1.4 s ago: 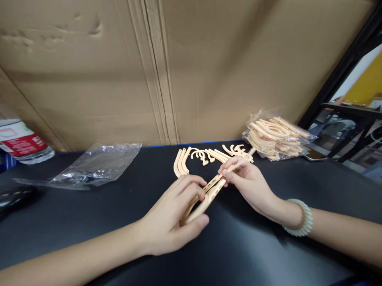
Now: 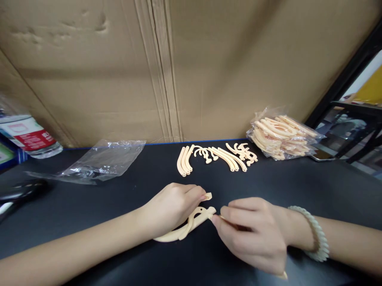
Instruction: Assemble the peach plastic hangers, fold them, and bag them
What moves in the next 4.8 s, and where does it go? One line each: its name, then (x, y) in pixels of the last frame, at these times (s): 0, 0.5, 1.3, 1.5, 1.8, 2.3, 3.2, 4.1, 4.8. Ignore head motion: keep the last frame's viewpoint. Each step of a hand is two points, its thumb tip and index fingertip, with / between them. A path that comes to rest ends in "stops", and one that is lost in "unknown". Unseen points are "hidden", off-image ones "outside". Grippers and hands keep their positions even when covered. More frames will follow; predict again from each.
peach hanger arm: (185, 224) (181, 214) (183, 199) (184, 197) (191, 195) (190, 183) (187, 181) stops
peach hanger arm: (204, 198) (199, 190) (199, 196) (201, 194) (215, 182) (233, 178) (227, 145) (220, 155) (222, 156)
peach hanger hook: hidden hidden (195, 201) (198, 202) (206, 195) (204, 180) (198, 175) stops
small peach hanger extension: (248, 238) (242, 138) (236, 142) stops
small peach hanger extension: (190, 222) (187, 209) (178, 192) (182, 190) (197, 175) (192, 168) hidden hidden hidden
left hand: (204, 199)/(199, 208) (202, 187)/(202, 200) (196, 174)/(196, 169) (188, 160)/(204, 168) (207, 186)/(209, 182) (200, 176)/(203, 174) (193, 165)/(197, 171) stops
right hand: (230, 243)/(218, 246) (251, 141)/(246, 134) (214, 219)/(199, 210) (211, 218)/(202, 212) (214, 209)/(213, 210) (219, 193)/(219, 201) (233, 167)/(219, 172) (227, 168)/(220, 172) (232, 162)/(232, 165)

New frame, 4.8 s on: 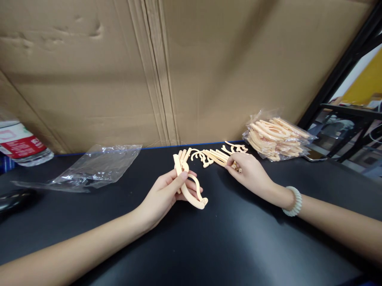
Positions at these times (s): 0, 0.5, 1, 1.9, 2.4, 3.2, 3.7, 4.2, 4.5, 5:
peach hanger arm: (185, 188) (185, 189) (185, 189) (188, 199) (186, 202) (196, 192) (204, 196) (198, 194) (179, 209) (181, 201)
peach hanger hook: (196, 182) (196, 182) (196, 182) (217, 217) (217, 221) (194, 218) (190, 219) (186, 219) (191, 210) (199, 195)
small peach hanger extension: hidden hidden hidden (198, 184) (200, 201) (235, 205) (238, 214) (214, 208) (232, 185) (239, 149)
left hand: (192, 171)/(197, 178) (192, 170)/(197, 178) (193, 171)/(197, 177) (202, 184)/(202, 189) (201, 184)/(202, 186) (195, 195)/(200, 190) (194, 197)/(193, 200) (190, 197)/(188, 208) (198, 185)/(197, 198) (192, 173)/(193, 183)
right hand: (229, 165)/(230, 168) (228, 168)/(225, 171) (229, 166)/(222, 167) (218, 202)/(205, 193) (218, 189)/(204, 179) (213, 187)/(211, 199) (210, 201)/(216, 212) (220, 208)/(222, 218) (229, 184)/(222, 187) (250, 154)/(239, 158)

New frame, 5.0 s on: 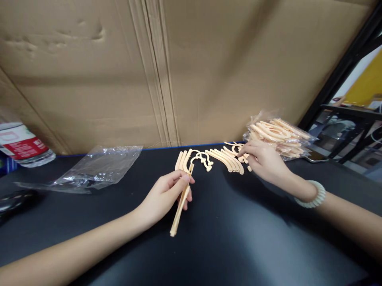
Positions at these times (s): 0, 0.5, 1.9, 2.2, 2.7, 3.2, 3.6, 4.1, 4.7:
peach hanger arm: (181, 203) (189, 196) (173, 187) (168, 183) (121, 189) (110, 212) (176, 154) (178, 161) (174, 160)
peach hanger hook: (200, 196) (208, 182) (225, 204) (226, 197) (221, 192) (220, 193) (220, 194) (216, 190) (210, 166)
left hand: (193, 174)/(193, 185) (193, 173)/(187, 177) (200, 211)/(200, 220) (191, 205)/(200, 216) (170, 183)/(181, 179) (141, 170)/(145, 173) (160, 138)/(160, 139) (179, 178)/(179, 177) (185, 186)/(191, 177)
right hand: (251, 155)/(239, 159) (217, 217)/(203, 204) (212, 218)/(214, 215) (215, 201)/(216, 203) (216, 194)/(215, 196) (216, 196)/(216, 198) (215, 196)/(216, 199) (217, 190)/(214, 195) (225, 168)/(208, 169)

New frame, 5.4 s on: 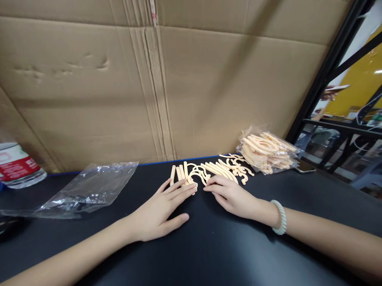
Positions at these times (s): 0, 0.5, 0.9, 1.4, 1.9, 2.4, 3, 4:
peach hanger arm: (173, 176) (170, 173) (170, 171) (171, 169) (173, 170) (172, 173) (171, 174) (169, 176)
bunch of curved peach hanger arms: (183, 174) (181, 170) (180, 167) (181, 164) (182, 168) (180, 171) stops
row of long peach hanger arms: (221, 170) (221, 170) (221, 170) (221, 170) (219, 167) (217, 167) (212, 159) (205, 160)
pile of small peach hanger extensions: (239, 168) (239, 168) (239, 168) (239, 168) (239, 168) (239, 168) (236, 160) (229, 157)
left hand: (187, 215)/(199, 190) (183, 206)/(191, 188) (187, 216)/(200, 187) (186, 216)/(200, 190) (187, 214)/(199, 189) (184, 215)/(197, 189) (187, 216)/(198, 187) (188, 217)/(195, 187)
right hand: (214, 192)/(202, 192) (215, 191)/(201, 185) (213, 194)/(197, 192) (212, 197)/(195, 197) (217, 191)/(202, 182) (226, 193)/(215, 179) (214, 168)/(217, 172) (229, 165)/(221, 161)

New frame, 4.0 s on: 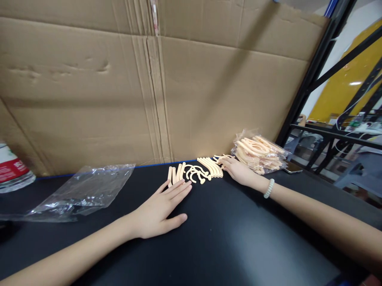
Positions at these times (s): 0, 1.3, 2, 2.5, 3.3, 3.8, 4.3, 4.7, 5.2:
peach hanger arm: (169, 176) (174, 170) (173, 171) (172, 174) (180, 177) (177, 180) (181, 182) (170, 195) (170, 197)
peach hanger hook: (197, 175) (196, 171) (199, 170) (196, 171) (208, 168) (204, 179) (204, 175) (201, 181) (199, 176)
left hand: (186, 217)/(193, 188) (180, 199)/(185, 180) (175, 194)/(178, 179) (173, 191)/(177, 187) (181, 192)/(182, 194) (191, 189)/(183, 182) (194, 195)/(189, 171) (195, 194)/(188, 194) (196, 196)/(186, 196)
right hand: (225, 167)/(217, 163) (201, 175)/(195, 174) (208, 175)/(201, 178) (203, 179)/(194, 178) (211, 166)/(206, 168) (203, 177)/(198, 178) (199, 183)/(201, 179) (196, 188)/(196, 189) (194, 190)/(197, 192)

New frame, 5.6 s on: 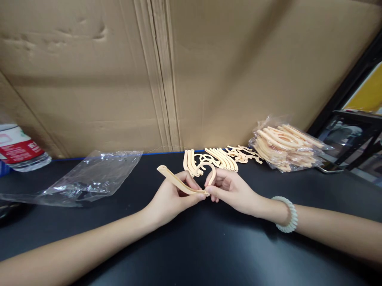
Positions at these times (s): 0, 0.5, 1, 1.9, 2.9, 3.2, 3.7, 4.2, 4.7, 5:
peach hanger arm: (179, 184) (180, 177) (175, 173) (172, 173) (172, 177) (171, 181) (175, 179) (174, 173) (184, 205) (191, 206)
peach hanger arm: hidden hidden (215, 161) (217, 145) (221, 159) (218, 165) (220, 171) (222, 170) (226, 198) (221, 203)
peach hanger hook: (211, 171) (215, 169) (204, 164) (204, 164) (201, 174) (196, 177) (199, 177) (207, 168) (212, 188) (212, 187)
left hand: (208, 195)/(194, 194) (207, 192)/(196, 191) (203, 184)/(197, 180) (202, 185)/(201, 178) (203, 189)/(199, 186) (203, 191)/(202, 189) (205, 193)/(202, 193) (202, 186)/(198, 185) (179, 177)/(177, 169) (197, 214)/(199, 217)
right hand: (204, 190)/(209, 188) (204, 188)/(208, 189) (226, 165)/(222, 166) (231, 153)/(227, 154) (213, 177)/(214, 172) (210, 183)/(209, 177) (209, 188)/(208, 184) (207, 185)/(210, 179) (234, 164)/(234, 161) (219, 210)/(226, 207)

